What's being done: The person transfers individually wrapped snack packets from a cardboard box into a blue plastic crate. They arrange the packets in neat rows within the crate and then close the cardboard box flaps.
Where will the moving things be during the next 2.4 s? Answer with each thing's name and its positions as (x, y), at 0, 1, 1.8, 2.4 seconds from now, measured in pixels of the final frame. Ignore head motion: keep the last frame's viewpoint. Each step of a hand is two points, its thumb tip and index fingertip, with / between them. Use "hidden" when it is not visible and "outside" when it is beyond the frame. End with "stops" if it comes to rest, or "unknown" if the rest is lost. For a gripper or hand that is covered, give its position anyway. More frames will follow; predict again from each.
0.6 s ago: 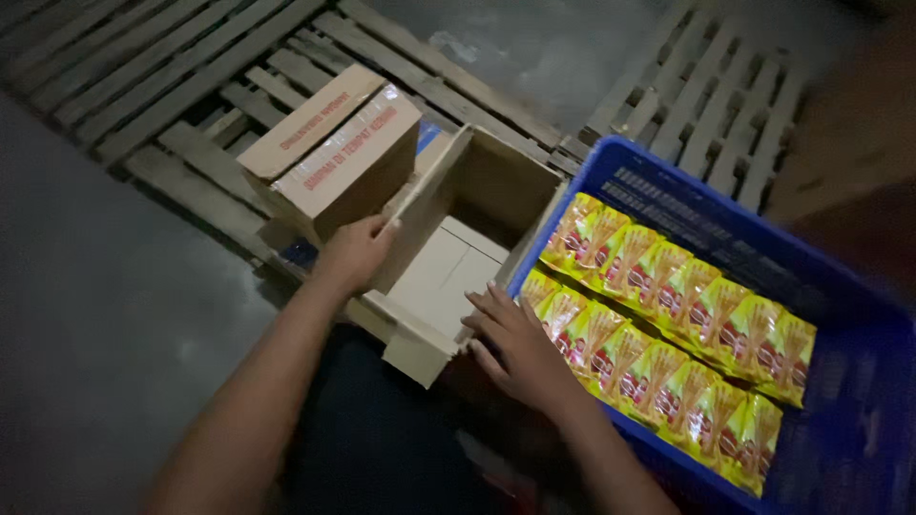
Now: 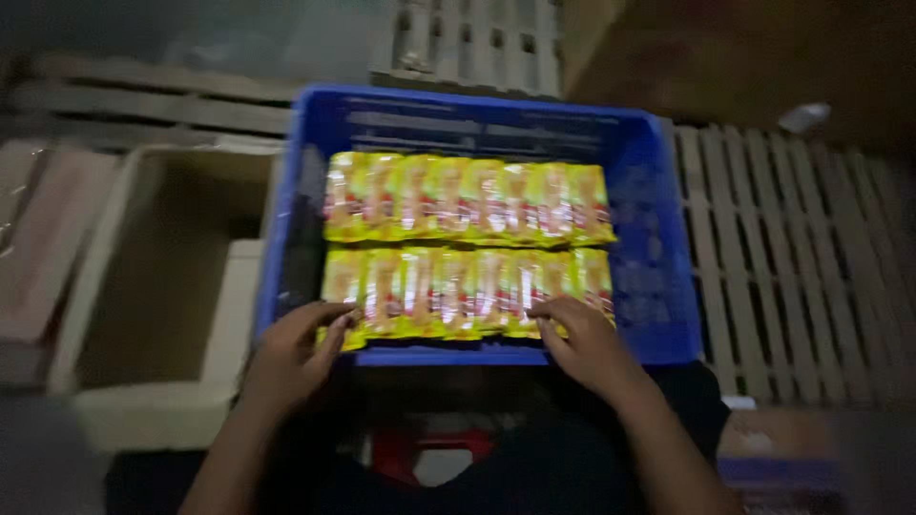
yellow snack packet: (590, 203) (591, 192) (534, 238) (351, 370)
right hand: (538, 323)/(527, 315) (579, 223)/(597, 206) (565, 277)/(558, 242) (401, 385)/(369, 364)

